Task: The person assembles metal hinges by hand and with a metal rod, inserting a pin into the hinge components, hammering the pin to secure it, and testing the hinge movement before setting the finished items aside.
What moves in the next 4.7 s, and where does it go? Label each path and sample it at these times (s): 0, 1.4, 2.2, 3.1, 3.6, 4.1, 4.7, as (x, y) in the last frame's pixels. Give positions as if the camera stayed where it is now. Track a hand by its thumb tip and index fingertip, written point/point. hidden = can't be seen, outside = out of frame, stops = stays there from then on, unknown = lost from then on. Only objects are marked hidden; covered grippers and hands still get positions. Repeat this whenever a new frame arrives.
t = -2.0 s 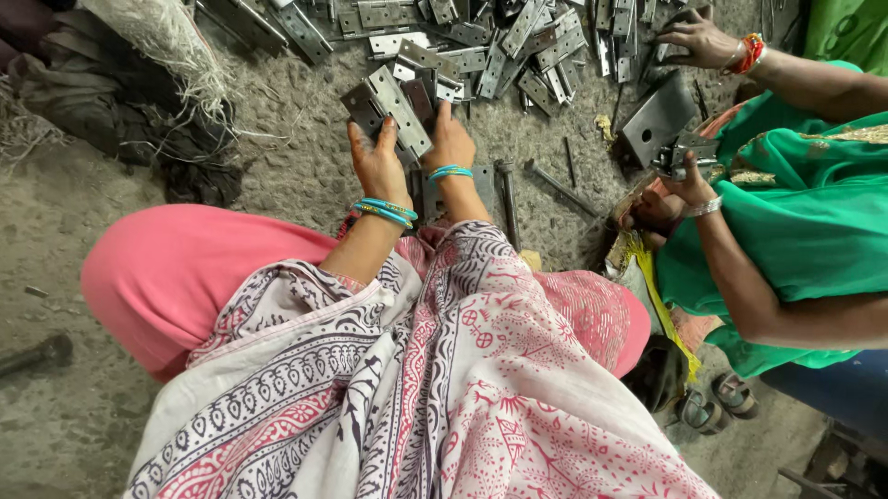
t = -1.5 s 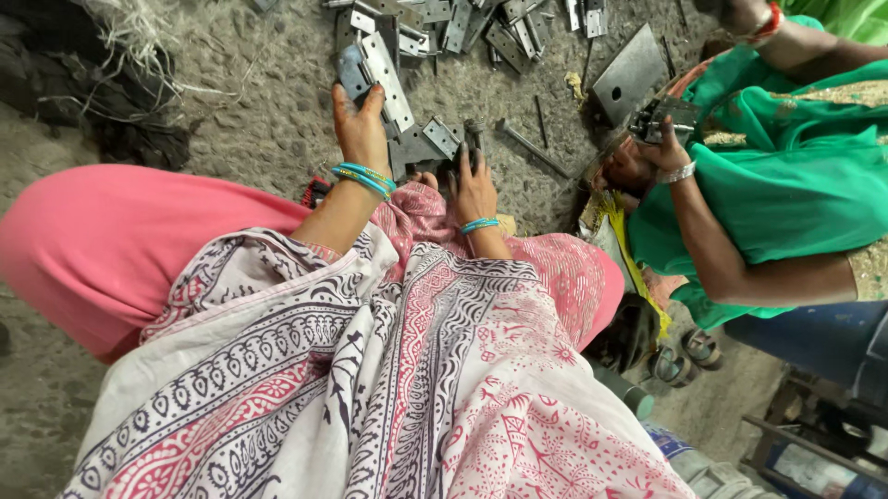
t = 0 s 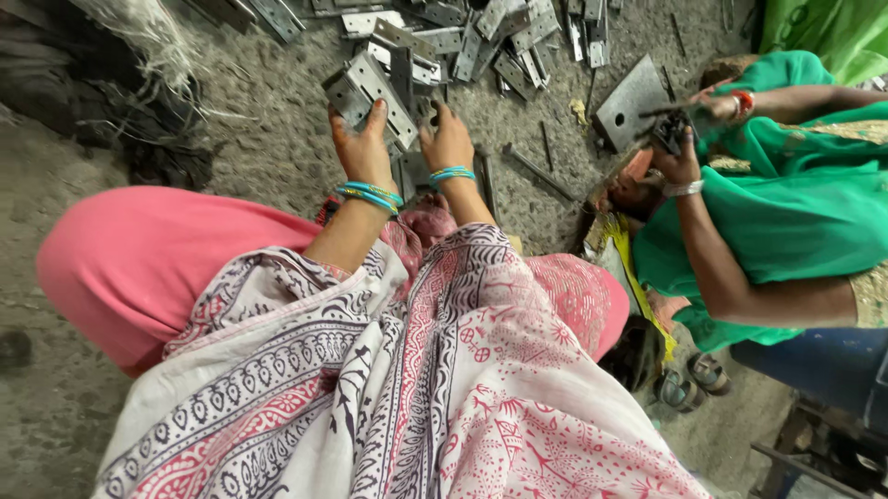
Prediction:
stack of metal hinges: (370, 100) (389, 126) (421, 144) (436, 154) (423, 160) (416, 131) (413, 154)
metal hinge: (427, 114) (527, 140) (451, 175) (470, 174) hidden hidden hidden
left hand: (379, 104)/(344, 90) (399, 132)/(378, 115) (433, 144)/(421, 135) (444, 159)/(432, 140) (435, 150)/(428, 142) (431, 147)/(418, 125) (420, 170)/(415, 138)
right hand: (422, 126)/(435, 107) (512, 185)/(499, 187) (452, 201)/(458, 184) (486, 198)/(480, 178) (415, 234)/(412, 199) (484, 216)/(493, 192) (495, 189)/(482, 197)

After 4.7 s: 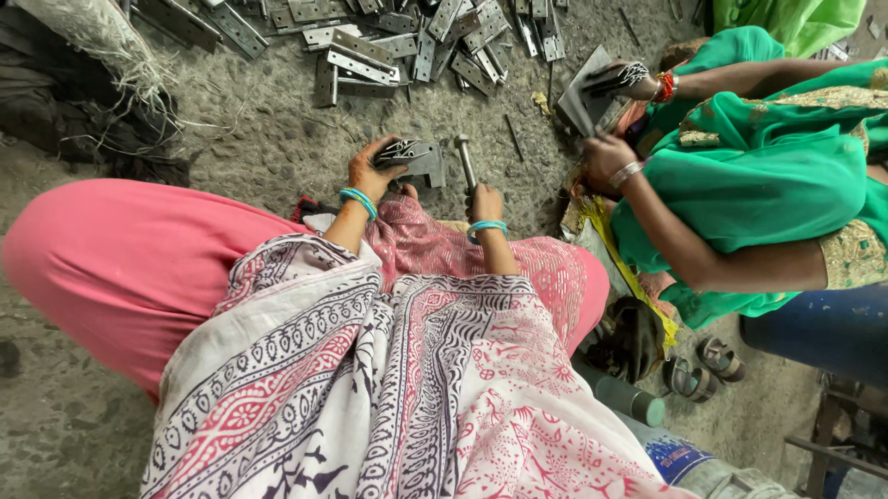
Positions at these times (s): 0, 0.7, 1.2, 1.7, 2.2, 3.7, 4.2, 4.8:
stack of metal hinges: (397, 152) (391, 157) (388, 163) (392, 161) (395, 152) (383, 150) (414, 178) (733, 433)
metal rod with bolt head: (468, 166) (440, 128) (439, 124) (439, 118) (420, 120) (507, 193) (519, 220) (519, 220)
left hand: (404, 168)/(397, 138) (401, 172)/(393, 143) (399, 168)/(387, 141) (400, 170)/(391, 138) (400, 164)/(391, 135) (401, 148)/(382, 131) (421, 176)/(407, 156) (416, 190)/(412, 191)
right hand: (478, 182)/(466, 191) (446, 176)/(442, 180) (450, 173)/(444, 179) (445, 167)/(441, 170) (430, 171)/(431, 172) (464, 209)/(477, 195) (407, 207)/(424, 183) (707, 418)/(713, 420)

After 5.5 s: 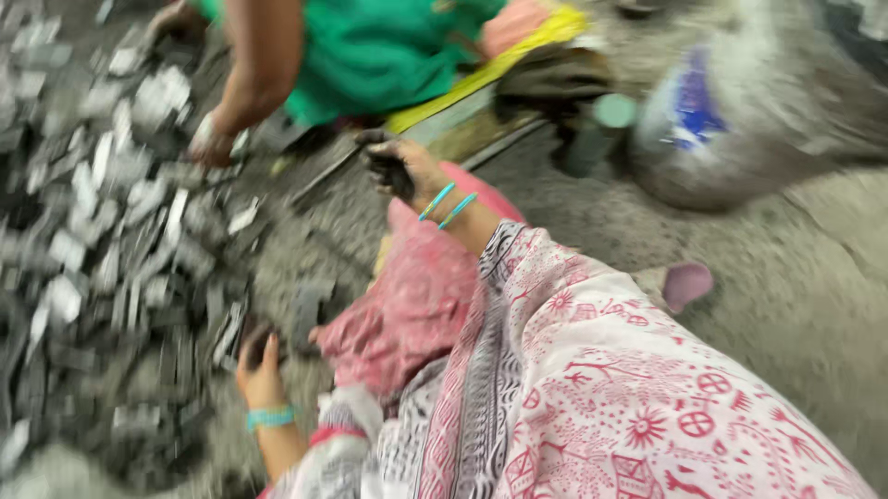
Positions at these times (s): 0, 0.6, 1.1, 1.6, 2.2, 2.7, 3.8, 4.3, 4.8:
stack of metal hinges: hidden (236, 309) (260, 326) (297, 317) (301, 302) (279, 308) (258, 331) (264, 354) (247, 335)
metal hinge: hidden hidden hidden hidden hidden (281, 301) (274, 268) (232, 371) hidden
left hand: (273, 338)/(267, 326) (257, 314)/(236, 317) (266, 328)/(263, 333) (289, 323)/(284, 318) (307, 308)/(294, 302) (286, 314)/(289, 306) (255, 352)/(265, 351) (243, 362)/(246, 339) (251, 336)/(248, 351)
right hand: (377, 149)/(364, 139) (334, 237)/(323, 236) (343, 271)/(326, 261) (333, 299)/(298, 282) (336, 300)/(336, 295) (310, 299)/(327, 307) (290, 260)/(287, 256) (294, 372)/(249, 375) (262, 282)/(236, 285)

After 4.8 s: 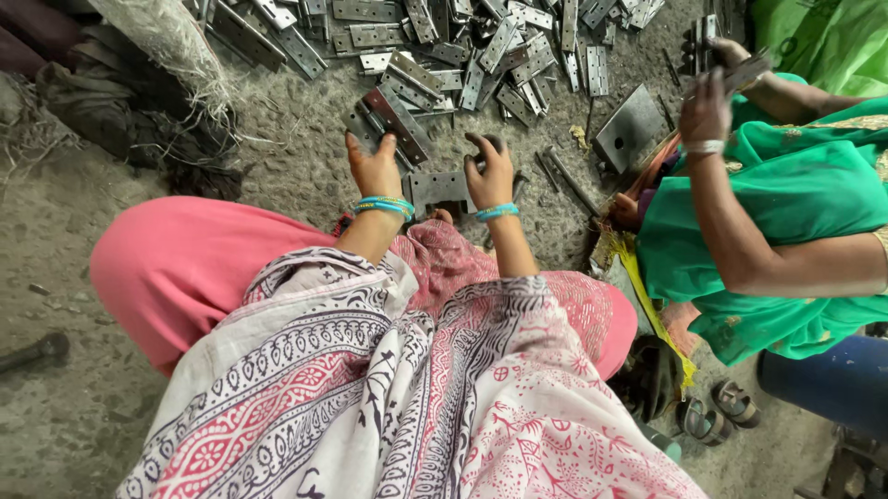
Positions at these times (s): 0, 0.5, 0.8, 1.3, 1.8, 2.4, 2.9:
dark metal hinge: (413, 76) (412, 76) (424, 92) (411, 124) hidden hidden hidden
metal hinge: hidden hidden (463, 76) (463, 76) (471, 84) (450, 158) (464, 185)
left hand: (393, 134)/(362, 123) (391, 134)/(355, 130) (370, 117)/(355, 116) (378, 119)/(375, 113) (397, 126)/(376, 113) (394, 127)/(369, 113) (403, 131)/(377, 116)
right hand: (469, 159)/(468, 135) (427, 114)/(425, 78) (438, 113)/(437, 110) (438, 151)/(431, 130) (454, 130)/(458, 102) (440, 153)/(441, 154) (462, 205)/(463, 211)

